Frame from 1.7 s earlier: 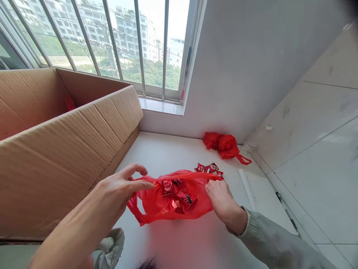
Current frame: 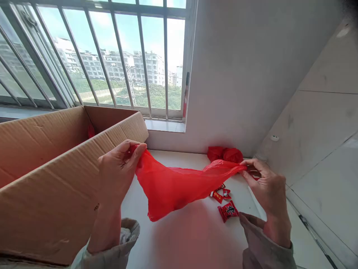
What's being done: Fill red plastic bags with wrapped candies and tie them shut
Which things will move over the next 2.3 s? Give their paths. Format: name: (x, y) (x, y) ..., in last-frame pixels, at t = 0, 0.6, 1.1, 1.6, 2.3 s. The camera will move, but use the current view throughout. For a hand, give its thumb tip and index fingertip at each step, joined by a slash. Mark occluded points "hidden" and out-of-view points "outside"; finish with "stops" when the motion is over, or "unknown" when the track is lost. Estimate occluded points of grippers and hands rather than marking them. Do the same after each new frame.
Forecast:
red plastic bag: (179, 187) (183, 193) (190, 190) (184, 195) (181, 202)
left hand: (144, 149)/(144, 153) (168, 177)/(172, 176) (188, 197)/(181, 166) unknown
right hand: (240, 169)/(239, 168) (223, 177)/(220, 177) (194, 183)/(187, 181) (193, 183)/(180, 174) (193, 175)/(183, 172)

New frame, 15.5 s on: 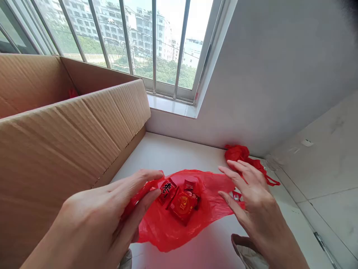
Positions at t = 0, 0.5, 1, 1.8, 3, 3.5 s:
red plastic bag: (179, 209) (183, 199) (195, 181) (195, 179) (197, 194) (196, 200)
large red candy packet with black lettering: (166, 190) (175, 189) (185, 174) (187, 171) hidden hidden
right hand: (226, 186)/(218, 168) (241, 171)/(235, 155) (245, 162)/(245, 148) (245, 151)/(247, 153) (216, 175)/(216, 177) (209, 162)/(190, 159)

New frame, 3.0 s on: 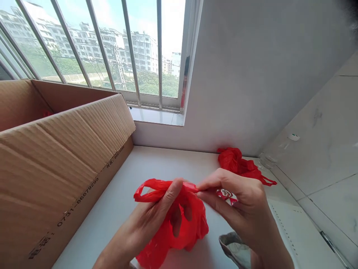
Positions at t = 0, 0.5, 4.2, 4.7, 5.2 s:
red plastic bag: (229, 159) (229, 159) (228, 158) (216, 160) (179, 219)
right hand: (197, 194)/(195, 198) (187, 180)/(169, 178) (232, 149)/(234, 147) (221, 157)/(221, 153) (198, 211)/(187, 205)

